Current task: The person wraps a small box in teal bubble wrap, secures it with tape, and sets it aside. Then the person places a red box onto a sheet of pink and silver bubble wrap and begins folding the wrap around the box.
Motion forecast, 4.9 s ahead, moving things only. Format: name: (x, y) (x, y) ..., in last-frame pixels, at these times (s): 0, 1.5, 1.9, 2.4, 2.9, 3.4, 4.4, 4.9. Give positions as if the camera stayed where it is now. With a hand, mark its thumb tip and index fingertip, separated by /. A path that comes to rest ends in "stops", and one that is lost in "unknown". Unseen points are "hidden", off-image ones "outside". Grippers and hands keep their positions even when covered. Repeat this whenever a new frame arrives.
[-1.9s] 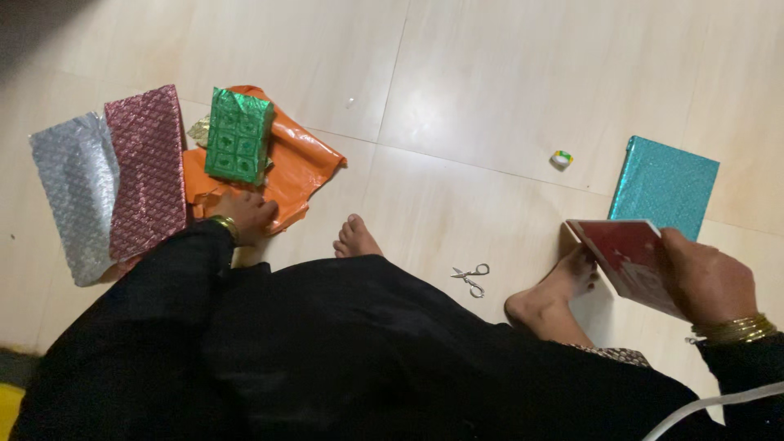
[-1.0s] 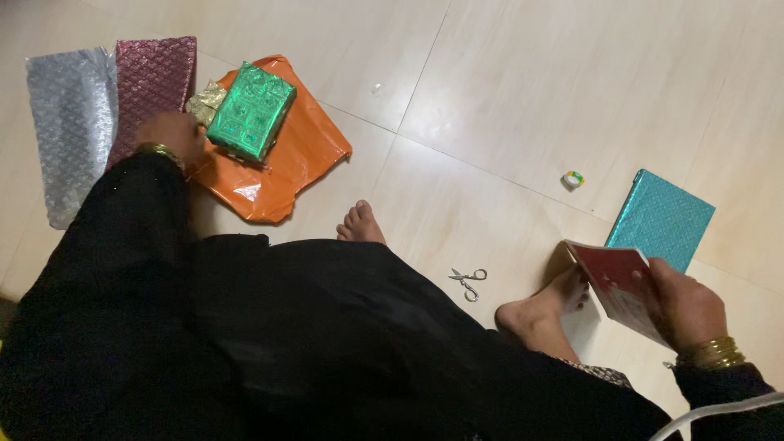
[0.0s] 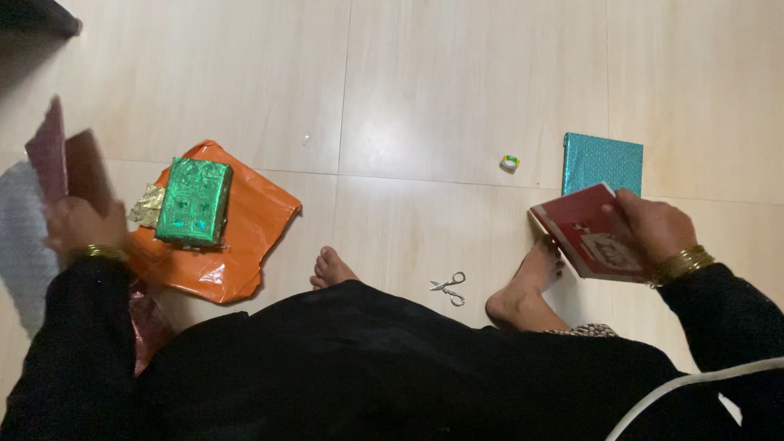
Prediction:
red and white notebook: (590, 233) (570, 242) (572, 241) (571, 241) (569, 241) (571, 241) (577, 243) (578, 238)
pink and silver wrapping sheet: (47, 202) (424, 157) (430, 171) (431, 169) (439, 159) (437, 158) (452, 147) (408, 157)
left hand: (118, 206)/(70, 204) (394, 222)/(396, 176) (395, 200)/(396, 194) (412, 225)/(411, 187) (419, 219)/(413, 201) (429, 230)/(418, 201) (391, 170)/(386, 169) (277, 170)/(274, 162)
right hand: (605, 207)/(619, 207) (589, 228)/(598, 225) (589, 228)/(598, 222) (590, 224)/(600, 222) (590, 223)/(600, 220) (593, 222)/(605, 220) (596, 227)/(611, 225) (598, 226)/(614, 219)

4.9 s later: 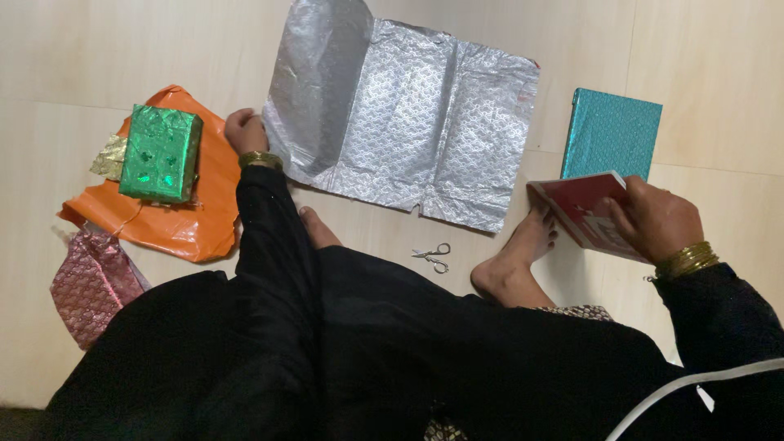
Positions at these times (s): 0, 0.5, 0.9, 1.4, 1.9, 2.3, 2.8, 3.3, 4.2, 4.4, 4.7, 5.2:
red and white notebook: (586, 213) (581, 223) (511, 130) (385, 99) (397, 104) (419, 145) (397, 100) (408, 123) stops
pink and silver wrapping sheet: (402, 120) (360, 127) (365, 132) (255, 125) stops
left hand: (256, 117)/(252, 108) (337, 104)/(324, 79) (374, 156)/(355, 126) (341, 121)/(342, 108) (353, 136)/(354, 103) (365, 113)/(373, 102) (363, 128)/(344, 74) (366, 140)/(355, 112) (367, 152)/(358, 127) stops
right hand: (609, 202)/(628, 195) (593, 216)/(591, 198) (570, 117)/(594, 57) (431, 142)/(449, 110) (429, 163)/(448, 125) (464, 120)/(473, 110) (459, 120)/(459, 92) (453, 151)/(452, 124) (428, 185)/(444, 125) stops

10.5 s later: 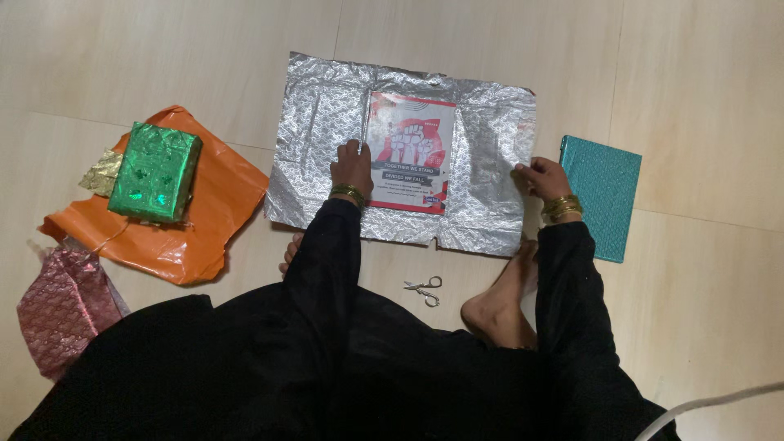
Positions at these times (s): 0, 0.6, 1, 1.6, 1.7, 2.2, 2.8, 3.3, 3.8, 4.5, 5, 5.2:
red and white notebook: (409, 153) (403, 150) (372, 126) (369, 125) (369, 126) (370, 125) (370, 119) (372, 112) (375, 109) (378, 107) stops
pink and silver wrapping sheet: (364, 129) (355, 127) (380, 147) (377, 147) (378, 147) (376, 147) (375, 146) (375, 140) (375, 137) (374, 129) stops
left hand: (363, 178)/(363, 147) (363, 174)/(364, 147) (361, 171)/(363, 146) (360, 171)/(362, 145) (359, 171)/(361, 145) (360, 170)/(361, 143) (362, 167)/(363, 142) (371, 159)/(363, 136) (381, 165)/(363, 131) (381, 162)/(365, 127) stops
right hand: (517, 166)/(525, 177) (443, 160)/(439, 155) (438, 185)/(453, 145) (430, 212)/(435, 159) (430, 212)/(434, 160) (423, 213)/(434, 159) (417, 209)/(437, 157) (407, 191)/(439, 154) (407, 185)/(440, 149) (373, 211)/(387, 169) (370, 208)/(379, 169) (369, 205)/(370, 176)

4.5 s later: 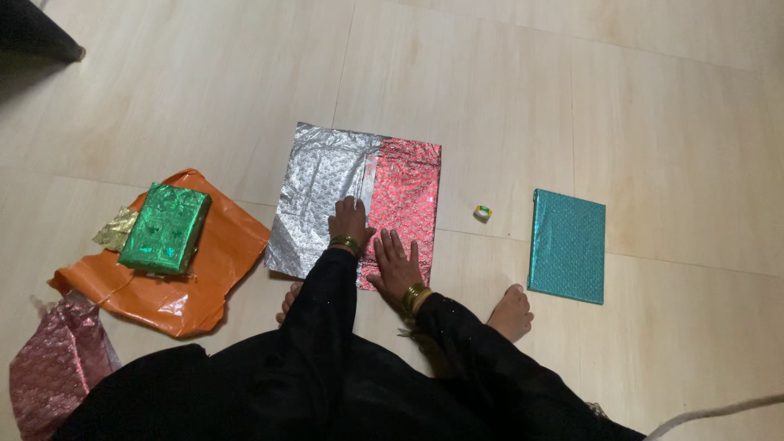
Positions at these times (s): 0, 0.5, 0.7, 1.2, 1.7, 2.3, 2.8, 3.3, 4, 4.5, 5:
red and white notebook: (369, 181) (369, 178) (368, 176) (369, 178) (361, 195) stops
left hand: (374, 232)/(358, 202) (372, 228)/(357, 200) (372, 226)/(357, 199) (368, 224)/(358, 201) (309, 205)/(295, 190) (302, 206)/(290, 198) (301, 197)/(282, 184) (343, 198)/(337, 188) (329, 197)/(331, 195) (335, 213)/(338, 229) (327, 210)/(327, 211)
right hand: (368, 276)/(379, 237) (365, 273)/(372, 237) (364, 270)/(364, 243) (364, 271)/(361, 242) (365, 273)/(360, 242) (363, 273)/(359, 240) (361, 275)/(357, 242) (359, 275)/(355, 242) (358, 274)/(354, 243) (359, 268)/(370, 229) (363, 268)/(369, 237)

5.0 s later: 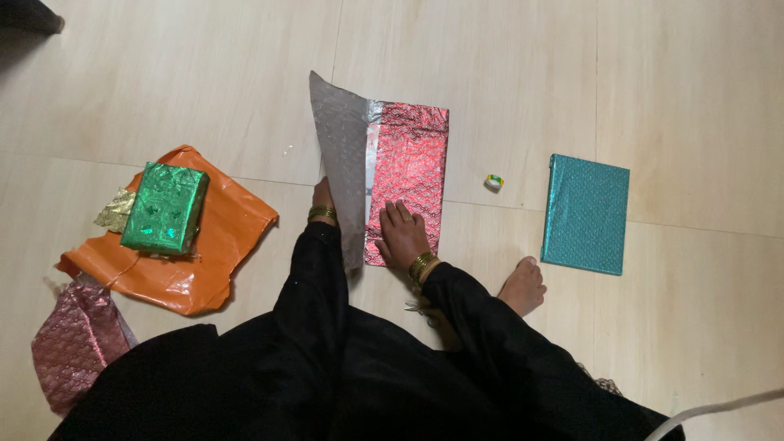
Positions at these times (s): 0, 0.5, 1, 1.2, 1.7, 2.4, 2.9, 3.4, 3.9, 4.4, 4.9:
pink and silver wrapping sheet: (386, 181) (386, 182) (399, 182) (397, 184) (398, 182) (403, 187) stops
left hand: (339, 180)/(339, 182) (349, 189)/(347, 194) (354, 193)/(352, 198) (353, 191)/(356, 197) (362, 201)/(359, 203) (371, 207)/(367, 205) (373, 211)/(363, 206) (379, 206)/(367, 203) stops
right hand: (378, 242)/(383, 210) (390, 220)/(399, 198) (392, 229)/(392, 203) (396, 222)/(398, 207) (402, 217)/(401, 218) (415, 212)/(404, 214) (407, 219)/(407, 217) (405, 222)/(403, 217) (380, 248)/(379, 239) (374, 266)/(366, 258) (379, 229)/(396, 199)

